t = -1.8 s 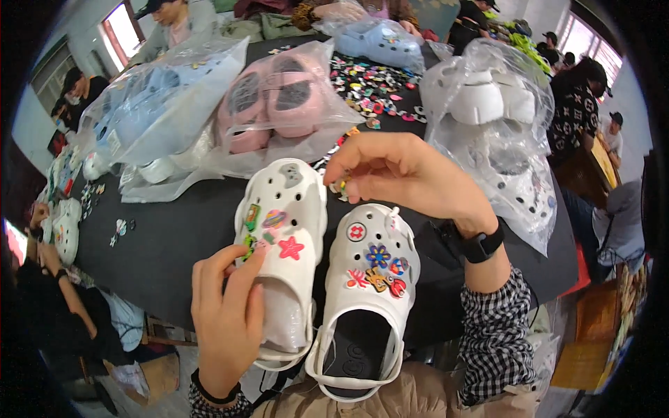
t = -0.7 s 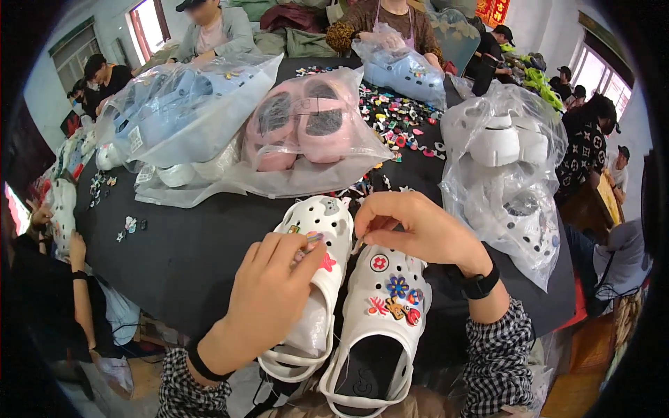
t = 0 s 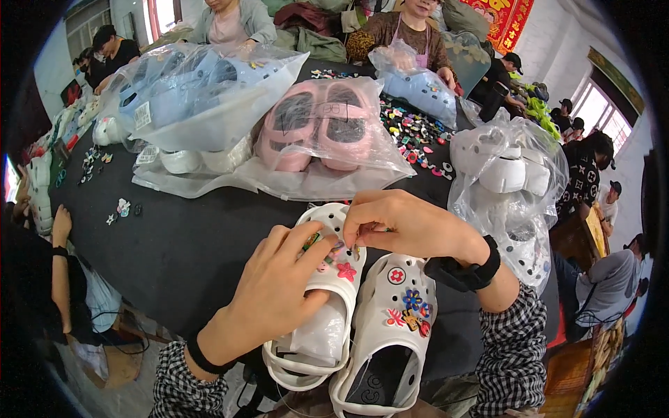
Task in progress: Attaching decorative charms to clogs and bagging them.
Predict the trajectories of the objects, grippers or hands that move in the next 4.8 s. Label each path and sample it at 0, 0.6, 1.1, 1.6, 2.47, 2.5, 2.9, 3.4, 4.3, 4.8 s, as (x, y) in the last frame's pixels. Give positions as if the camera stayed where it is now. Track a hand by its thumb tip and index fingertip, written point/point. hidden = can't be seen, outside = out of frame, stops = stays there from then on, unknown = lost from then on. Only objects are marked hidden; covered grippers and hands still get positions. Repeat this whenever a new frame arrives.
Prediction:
small yellow charm: (355, 252) (355, 256) (352, 255) (347, 254) (348, 254) (346, 255) (343, 253) (345, 256) (349, 247) (342, 248)
left hand: (317, 288)/(327, 243) (326, 288)/(328, 245) (317, 283)/(338, 253) (314, 284)/(337, 257) (316, 280)/(334, 251) (316, 280)/(333, 249) (316, 280)/(333, 252) (316, 281)/(332, 254) (312, 282)/(339, 244) (312, 280)/(335, 250)
right hand: (363, 244)/(350, 239) (360, 248)/(358, 245) (357, 249)/(352, 245) (355, 247)/(348, 246) (350, 247)/(317, 194) (351, 249)/(316, 195) (349, 258)/(316, 201) (352, 261)/(320, 204) (374, 258)/(366, 245) (377, 266)/(356, 246)

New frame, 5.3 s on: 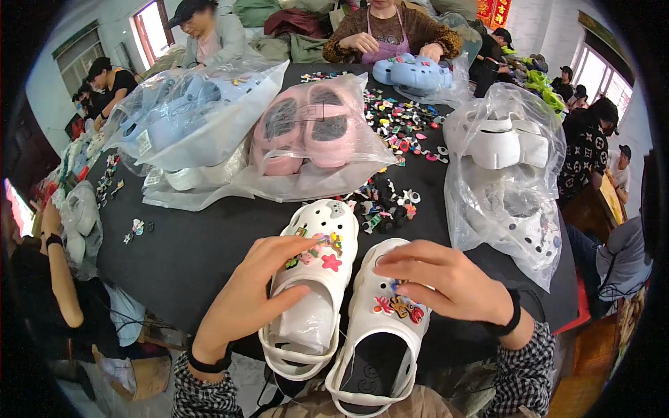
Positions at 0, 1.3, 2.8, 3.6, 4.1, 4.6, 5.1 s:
white clog with pink star charm: (311, 284) (275, 286) (137, 230) (126, 226) stops
white clog with blue flower charm: (383, 322) (344, 358) (166, 264) (155, 262) stops
pink clog with hibiscus charm: (279, 131) (279, 131) (279, 131) (279, 131) (280, 129) (294, 133) (331, 250)
pink clog with daisy charms: (329, 125) (329, 125) (329, 125) (329, 125) (333, 117) (350, 113) (389, 184)
clear plastic slipper bag: (311, 139) (311, 139) (311, 139) (314, 132) (315, 137) (339, 138) (370, 228)
left hand: (300, 288)/(313, 248) (325, 412)/(298, 389) (130, 277)/(118, 259) (205, 310)/(211, 297) (292, 315)/(296, 303) (291, 313)/(296, 304) (192, 238)/(244, 234)
right hand: (398, 294)/(382, 270) (336, 321)/(315, 304) (346, 261)/(343, 249) (309, 171)/(301, 143) (299, 156)/(284, 135) (337, 146)/(318, 129) (434, 289)/(430, 286)

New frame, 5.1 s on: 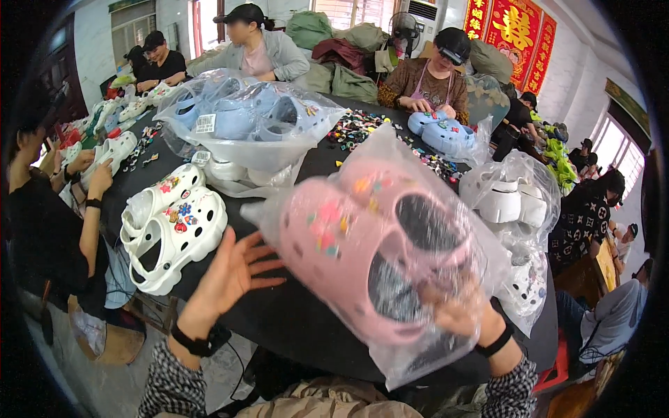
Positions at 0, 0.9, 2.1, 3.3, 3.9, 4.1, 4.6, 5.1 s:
pink clog with hibiscus charm: (350, 261) (338, 332) (429, 309) (450, 333) stops
pink clog with daisy charms: (408, 217) (375, 276) (477, 290) (491, 340) stops
clear plastic slipper bag: (385, 251) (373, 306) (255, 240) (425, 237) (419, 288) (418, 270) (416, 274) (431, 290)
left hand: (228, 224)/(270, 234) (282, 256)/(281, 259) (137, 141)/(146, 136) (248, 290)/(261, 269) (361, 222)/(383, 247) (276, 206)/(334, 213) (350, 347)/(343, 260) (328, 336)/(344, 310)
right hand: (428, 312)/(426, 308) (423, 368)/(405, 349) (469, 375)/(488, 350) (501, 261)/(504, 232) (508, 305)/(498, 313) (506, 292)/(498, 303) (508, 290)/(518, 257) (492, 309)/(496, 278)

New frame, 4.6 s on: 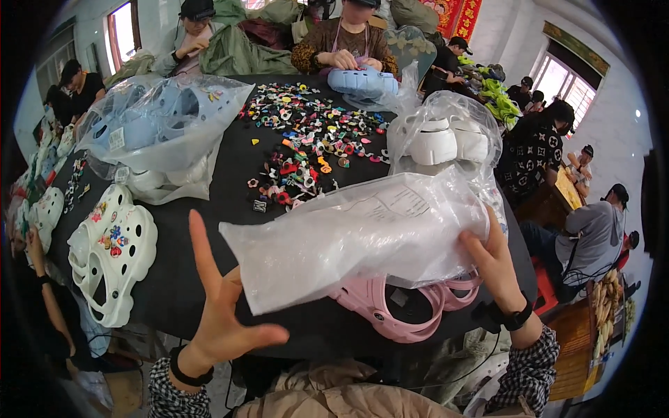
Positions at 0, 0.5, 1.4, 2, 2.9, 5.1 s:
pink clog with hibiscus charm: (382, 301) (382, 301) (382, 301) (382, 301) (382, 301) (363, 267)
clear plastic slipper bag: (358, 238) (373, 252) (364, 255) (365, 253) (401, 243) (409, 282)
left hand: (289, 335)/(264, 243) (283, 322)/(291, 292) (247, 290)/(263, 271) (348, 316)/(368, 252) (404, 319)/(398, 234) (395, 332)/(379, 328)
right hand: (463, 236)/(467, 200) (449, 259)/(446, 226) (472, 248)/(463, 242) (440, 233)/(439, 210) (412, 246)/(401, 190) (447, 313)/(427, 282)

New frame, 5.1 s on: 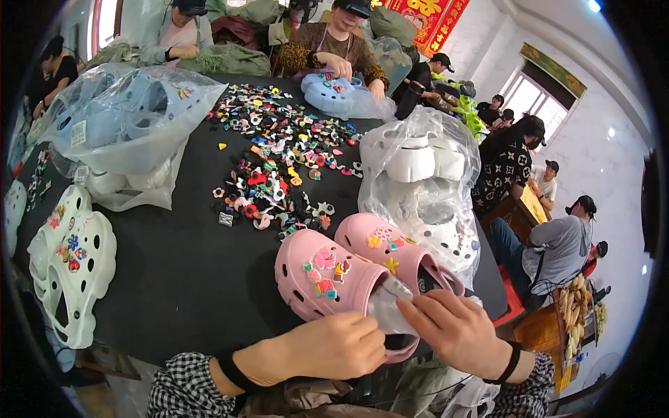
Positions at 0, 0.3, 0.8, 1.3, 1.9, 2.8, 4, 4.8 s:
pink clog with hibiscus charm: (340, 291) (329, 284) (333, 291) (345, 294) (309, 296) (243, 292) (243, 269) (243, 269)
pink clog with daisy charms: (402, 259) (402, 259) (402, 259) (402, 259) (387, 291) (313, 289) stops
clear plastic slipper bag: (391, 307) (355, 317) (296, 327) (243, 332) stops
teal and yellow charm: hidden hidden hidden hidden hidden hidden (280, 182) (300, 172)
left hand: (374, 354)/(357, 350) (380, 358)/(358, 357) (241, 204)/(270, 233) (329, 258)/(332, 255) (330, 291)/(342, 267) (228, 293)/(249, 259) (236, 208)/(250, 190) (227, 192)/(237, 182)
right hand: (426, 332)/(406, 303) (379, 329)/(370, 300) (378, 328)/(362, 309) (450, 276)/(440, 254) (402, 273)/(407, 254) (326, 276)/(325, 255) (286, 181)/(288, 174) (311, 174)/(301, 166)

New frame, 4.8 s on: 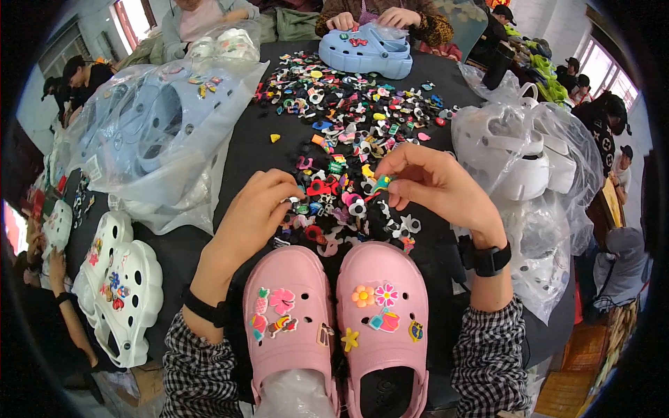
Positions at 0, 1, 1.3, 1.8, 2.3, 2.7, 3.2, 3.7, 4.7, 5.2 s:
teal and yellow charm: (380, 185) (427, 261) (417, 282) (406, 291) (404, 297) (406, 296) (407, 290) hidden hidden hidden
round green and black charm: hidden (290, 185) (335, 246) (341, 251) (348, 257) (353, 261) (355, 284) (353, 289) hidden hidden
round blue and yellow charm: (416, 330) (416, 330) (416, 330) (416, 330) (416, 330) (416, 330) (416, 330) (416, 330) (425, 339) (430, 336)
left hand: (287, 203)/(298, 189) (284, 196)/(295, 175) (314, 262)/(349, 233) (341, 297)/(376, 281) (354, 293)/(393, 272) (319, 299)/(365, 289) (338, 319)/(377, 303) (338, 337)/(376, 312) (399, 378)/(401, 354) (398, 377)/(401, 352)
right hand: (396, 187)/(381, 176) (432, 266)/(422, 250) (422, 286)/(416, 270) (414, 291)/(406, 281) (416, 297)/(408, 286) (411, 307)/(405, 287) (412, 298)/(409, 279) (441, 309)/(412, 306) (426, 344)/(422, 336) (432, 338)/(441, 341)

